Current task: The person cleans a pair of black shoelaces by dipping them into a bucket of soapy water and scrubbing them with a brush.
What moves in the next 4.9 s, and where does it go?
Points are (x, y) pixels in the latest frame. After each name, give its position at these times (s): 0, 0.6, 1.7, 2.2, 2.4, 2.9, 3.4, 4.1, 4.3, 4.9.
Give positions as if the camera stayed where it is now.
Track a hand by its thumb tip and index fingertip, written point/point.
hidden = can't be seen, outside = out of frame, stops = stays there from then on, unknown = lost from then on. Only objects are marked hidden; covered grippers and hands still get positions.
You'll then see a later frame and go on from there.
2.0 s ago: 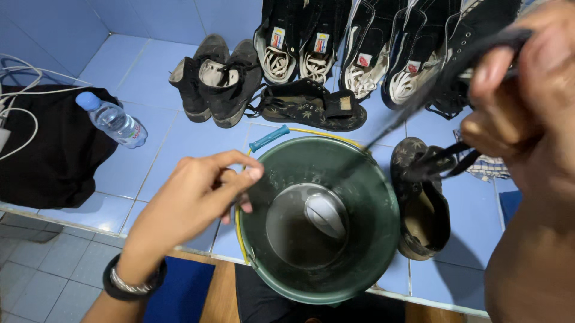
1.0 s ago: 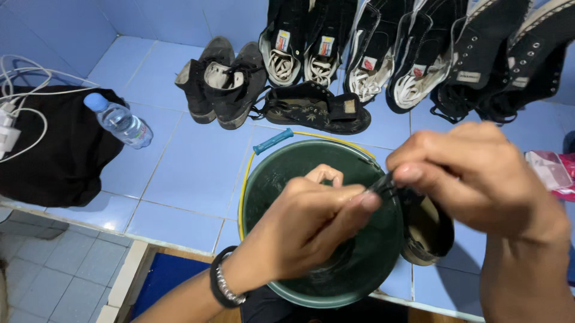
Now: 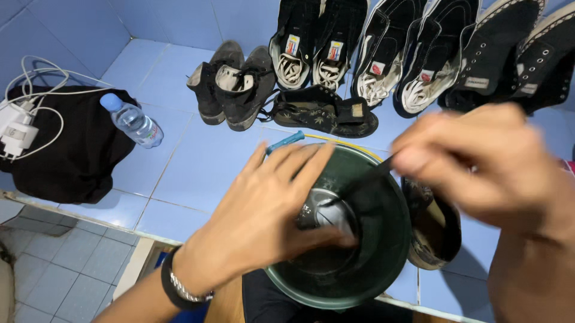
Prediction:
black shoelaces: (373, 174) (409, 155) (376, 152) (433, 119) (423, 126) (356, 179) (348, 170) (351, 163) (352, 167) (324, 192)
left hand: (347, 255)/(338, 158) (358, 224)/(331, 237) (384, 171)/(364, 206) (330, 238)/(326, 241) (327, 238)/(298, 240) (346, 244)/(349, 138) (379, 120)/(354, 167) (398, 158)/(356, 189) (388, 164)/(338, 188) (338, 171)/(310, 174)
right hand: (407, 160)/(407, 169) (437, 117)/(429, 135) (384, 143)/(386, 148) (560, 21)/(519, 13) (552, 29)/(517, 42) (382, 161)/(377, 169) (315, 205)/(338, 201) (331, 192)/(324, 179) (324, 195)/(325, 202) (292, 229)/(308, 239)

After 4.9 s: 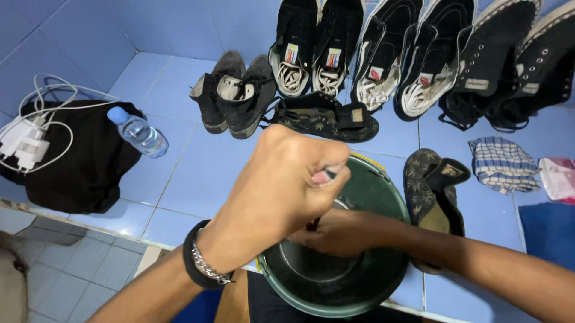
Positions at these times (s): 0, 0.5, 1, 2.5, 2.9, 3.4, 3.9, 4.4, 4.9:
black shoelaces: (322, 199) (348, 192) (358, 204) (344, 211) (332, 200) (310, 218) (318, 198) (318, 198) (325, 224)
left hand: (331, 179)/(302, 184) (351, 197)/(338, 214) (407, 231)/(365, 233) (338, 212)/(326, 210) (341, 208)/(336, 205) (301, 192)/(269, 189) (319, 196)/(286, 203) (345, 207)/(292, 201) (302, 190)/(273, 206)
right hand: (292, 236)/(309, 245) (341, 259)/(351, 240) (347, 230)/(331, 198) (344, 253)/(336, 221) (334, 217)/(343, 242) (319, 263)/(327, 263) (335, 249)/(326, 243) (323, 225)/(325, 245) (350, 267)/(310, 237)

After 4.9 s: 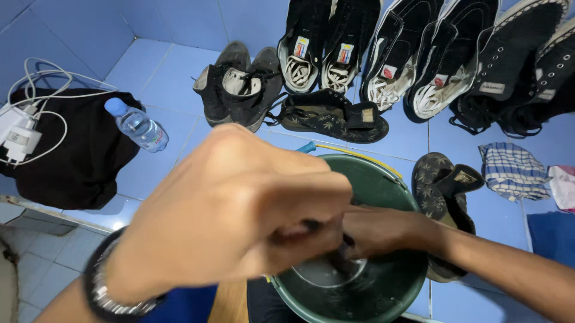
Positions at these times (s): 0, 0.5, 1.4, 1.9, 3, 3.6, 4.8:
black shoelaces: (341, 239) (332, 229) (330, 237) (329, 241) hidden (332, 219) (331, 182)
left hand: (332, 213)/(301, 233) (327, 228)/(303, 235) (359, 228)/(338, 222) (338, 220)/(318, 224) (347, 233)/(321, 231) (357, 189)/(311, 192) (332, 191)/(308, 200)
right hand: (359, 278)/(317, 245) (329, 253)/(317, 244) (349, 240)/(355, 268) (328, 263)/(341, 271) (336, 246)/(329, 274) (341, 261)/(342, 268) (336, 222)/(330, 255)

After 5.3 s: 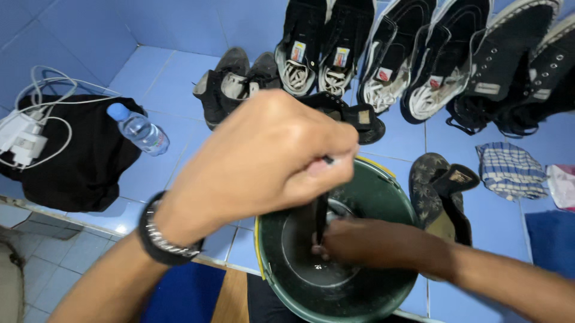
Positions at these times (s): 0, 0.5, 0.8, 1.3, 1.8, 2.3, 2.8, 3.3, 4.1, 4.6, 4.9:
black shoelaces: (322, 211) (325, 176) (330, 173) (324, 185) (313, 212) (303, 163) (320, 220) (307, 195) (290, 224) hidden hidden
left hand: (333, 163)/(304, 178) (338, 177)/(304, 189) (339, 174)/(305, 192) (331, 184)/(293, 199) (320, 169)/(274, 184) (330, 160)/(274, 185) (340, 179)/(307, 210) (293, 140)/(284, 178) (318, 192)/(282, 228) (312, 193)/(279, 226) (308, 193)/(272, 227)
right hand: (319, 261)/(337, 259) (352, 202)/(340, 183) (333, 206)/(336, 202) (328, 226)/(316, 239) (322, 252)/(321, 269) (342, 250)/(330, 233) (322, 199)/(329, 216) (326, 240)/(334, 245) (336, 242)/(338, 246) (336, 253)/(319, 250) (342, 263)/(322, 252)

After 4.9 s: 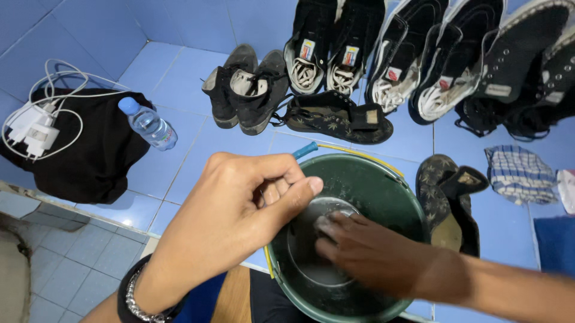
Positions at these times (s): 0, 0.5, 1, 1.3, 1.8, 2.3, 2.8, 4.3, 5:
black shoelaces: hidden hidden hidden hidden hidden (338, 189) (328, 193) (364, 208) (365, 228)
left hand: (320, 187)/(283, 220) (329, 192)/(294, 225) (317, 187)/(280, 221) (316, 188)/(282, 220) (320, 190)/(286, 222) (338, 199)/(313, 228) (270, 171)/(255, 202) (371, 249)/(354, 155) (335, 244)/(329, 228)
right hand: (347, 260)/(327, 249) (363, 252)/(345, 246) (378, 262)/(352, 249) (356, 236)/(351, 240) (369, 237)/(351, 226) (333, 247)/(324, 183) (380, 227)/(388, 246) (378, 216)/(405, 231) (401, 223)/(425, 232)

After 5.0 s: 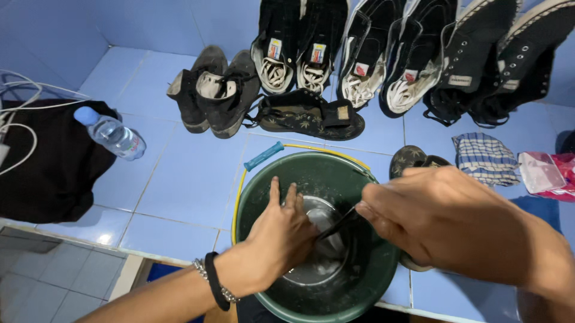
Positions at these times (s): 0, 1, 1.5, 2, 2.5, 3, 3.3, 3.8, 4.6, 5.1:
black shoelaces: (340, 224) (343, 220) (344, 216) (342, 198) (345, 219) (359, 232) (373, 230) (342, 226) (347, 211) (340, 223)
left hand: (313, 242)/(308, 227) (345, 236)/(344, 221) (312, 237)/(305, 242) (308, 254)/(301, 210) (346, 255)/(343, 245) (310, 239)/(299, 249) (300, 237)/(299, 223) (334, 246)/(324, 236) (371, 260)/(360, 220) (316, 237)/(292, 237)
right hand: (369, 218)/(393, 225) (362, 232)/(374, 234) (378, 212)/(392, 219) (362, 201)/(386, 211) (357, 247)/(368, 245) (410, 233)/(408, 211) (420, 249)/(409, 217) (373, 231)/(372, 232) (359, 246)/(364, 243) (377, 225)/(384, 228)

